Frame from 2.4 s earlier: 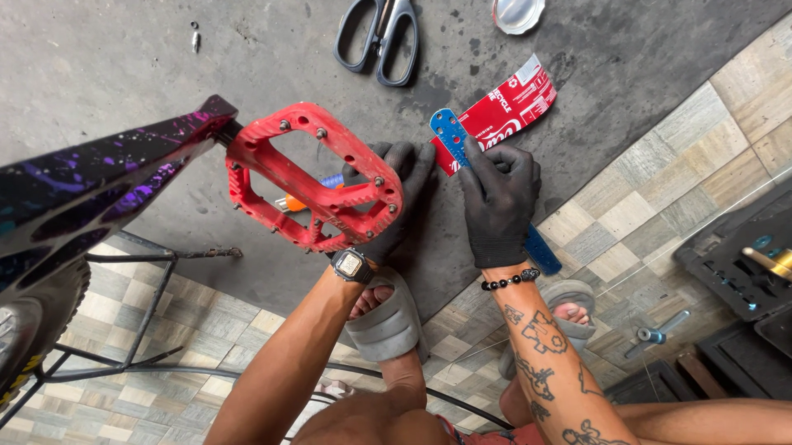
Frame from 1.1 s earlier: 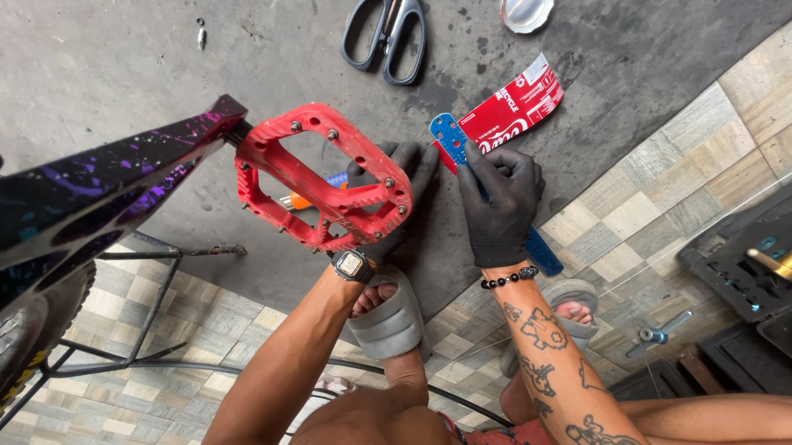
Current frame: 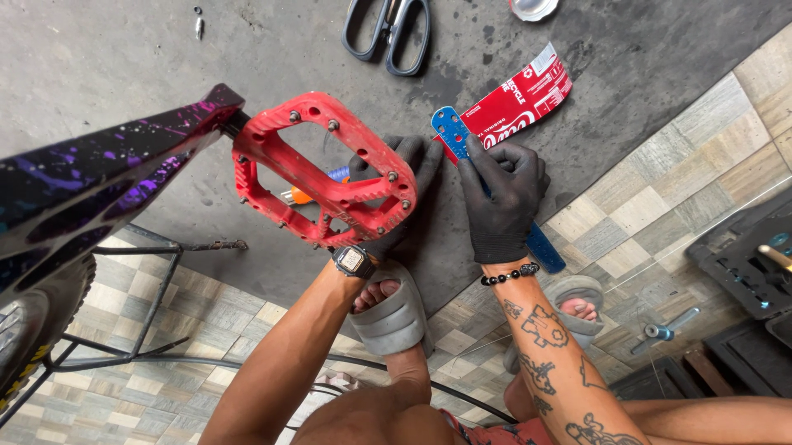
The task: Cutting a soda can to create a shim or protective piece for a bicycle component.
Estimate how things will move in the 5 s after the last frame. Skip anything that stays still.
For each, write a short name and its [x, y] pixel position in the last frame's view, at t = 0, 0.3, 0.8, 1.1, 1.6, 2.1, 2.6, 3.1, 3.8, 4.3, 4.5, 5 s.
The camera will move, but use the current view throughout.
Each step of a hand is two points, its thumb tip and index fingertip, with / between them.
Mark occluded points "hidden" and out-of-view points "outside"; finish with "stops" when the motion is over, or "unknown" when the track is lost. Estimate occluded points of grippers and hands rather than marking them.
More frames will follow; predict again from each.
orange and blue utility knife: [309, 192] [310, 192] [398, 237] [416, 267] [414, 203] [414, 194] stops
left hand: [352, 214]/[345, 184] [350, 221]/[341, 191] [392, 260]/[380, 237] [396, 274]/[409, 245] [405, 236]/[405, 208] [395, 233]/[402, 210] [363, 250]/[368, 232] [355, 255]/[359, 236] [352, 259]/[356, 240] [349, 264]/[352, 244] [349, 267]/[352, 246] [353, 274]/[356, 252]

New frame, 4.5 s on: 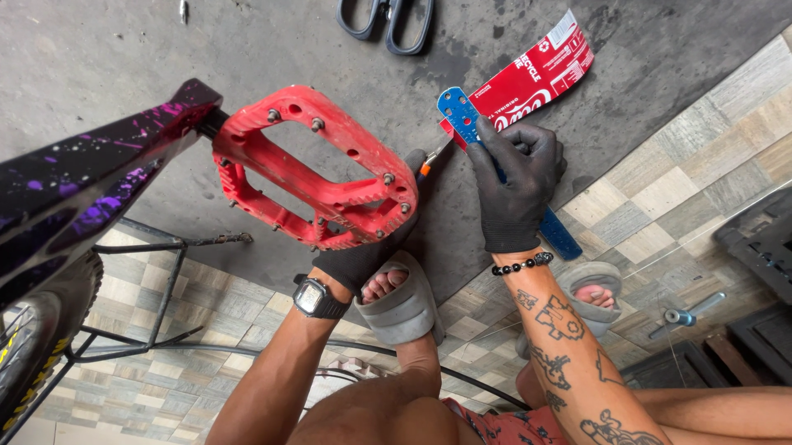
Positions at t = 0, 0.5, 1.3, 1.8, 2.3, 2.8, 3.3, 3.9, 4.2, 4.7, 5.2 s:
orange and blue utility knife: [420, 178] [420, 179] [425, 182] [426, 180] [425, 180] [426, 197] [432, 191] stops
left hand: [356, 254]/[359, 233] [360, 261]/[363, 239] [407, 210]/[410, 182] [410, 205]/[413, 176] [414, 209]/[416, 162] [424, 217]/[426, 171] [430, 216]/[430, 169] stops

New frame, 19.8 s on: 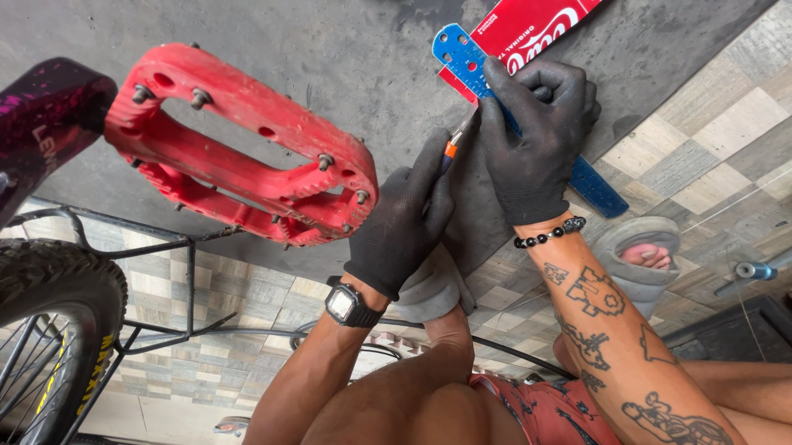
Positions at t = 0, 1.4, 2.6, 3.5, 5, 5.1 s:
orange and blue utility knife: [445, 161] [437, 156] [445, 161] [444, 160] [422, 52] [443, 35]
left hand: [445, 191]/[438, 132] [438, 184]/[431, 128] [445, 189]/[439, 132] [444, 188]/[438, 130] [436, 92]/[415, 35] [449, 85]/[436, 18]
right hand: [483, 103]/[488, 71] [488, 103]/[488, 72] [484, 103]/[487, 70] [482, 103]/[487, 70] [486, 111]/[523, 62] [498, 106]/[530, 63]

